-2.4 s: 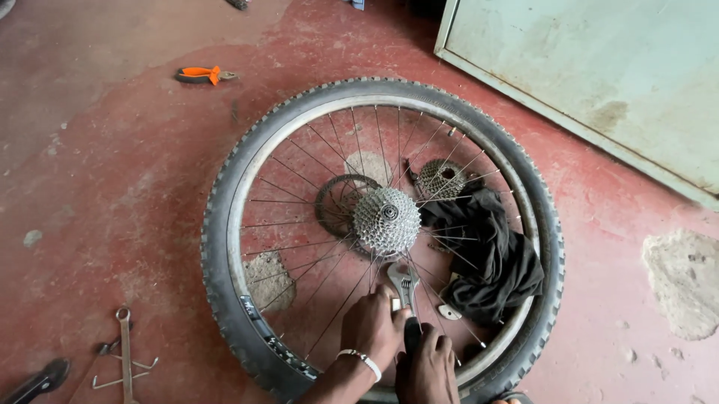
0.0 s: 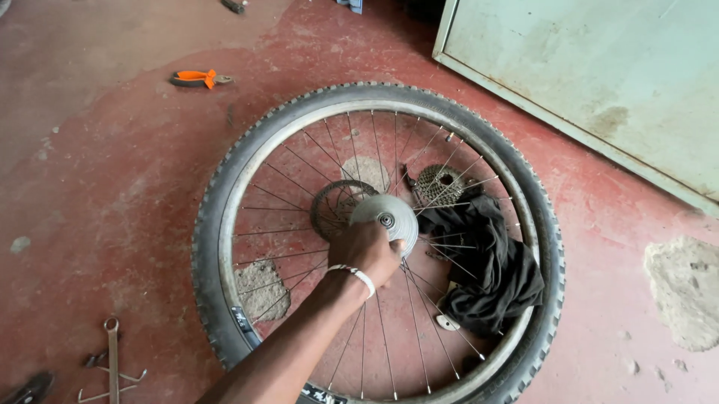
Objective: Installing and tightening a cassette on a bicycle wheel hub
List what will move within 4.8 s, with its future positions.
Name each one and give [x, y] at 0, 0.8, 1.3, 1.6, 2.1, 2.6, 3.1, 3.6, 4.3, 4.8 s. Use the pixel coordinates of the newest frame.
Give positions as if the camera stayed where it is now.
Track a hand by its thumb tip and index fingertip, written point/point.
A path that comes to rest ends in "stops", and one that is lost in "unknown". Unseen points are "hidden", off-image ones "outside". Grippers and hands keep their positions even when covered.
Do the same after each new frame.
small white tube with red tip: hidden [382, 227] hidden hidden hidden hidden hidden [399, 252] [455, 271] [524, 299]
left hand: [397, 243]/[383, 255] [314, 250]/[307, 230] [307, 253]/[318, 242] [308, 256]/[319, 243] [308, 261]/[322, 245] [309, 259]/[321, 248] [308, 257]/[320, 248] [308, 257]/[320, 249] [309, 261]/[322, 251] [308, 264]/[322, 252]

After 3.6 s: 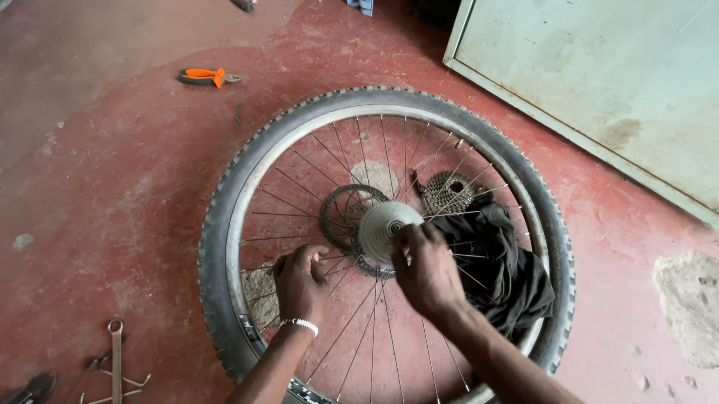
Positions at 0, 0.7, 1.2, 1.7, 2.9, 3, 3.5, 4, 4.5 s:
small white tube with red tip: [407, 257] [464, 279] [531, 308] hidden hidden [358, 285] hidden hidden hidden
left hand: [314, 260]/[326, 252] [314, 264]/[328, 255] [313, 267]/[328, 255] [323, 264]/[328, 255] [380, 397]/[336, 313] outside/[351, 306] outside/[422, 345] outside/[518, 364] outside
right hand: [386, 256]/[391, 252] [403, 277]/[412, 285] [462, 296]/[490, 277] [483, 297]/[496, 282] [327, 313]/[347, 282] [328, 313]/[343, 297] [439, 253]/[432, 244] [490, 291]/[491, 266] [462, 331]/[497, 335]

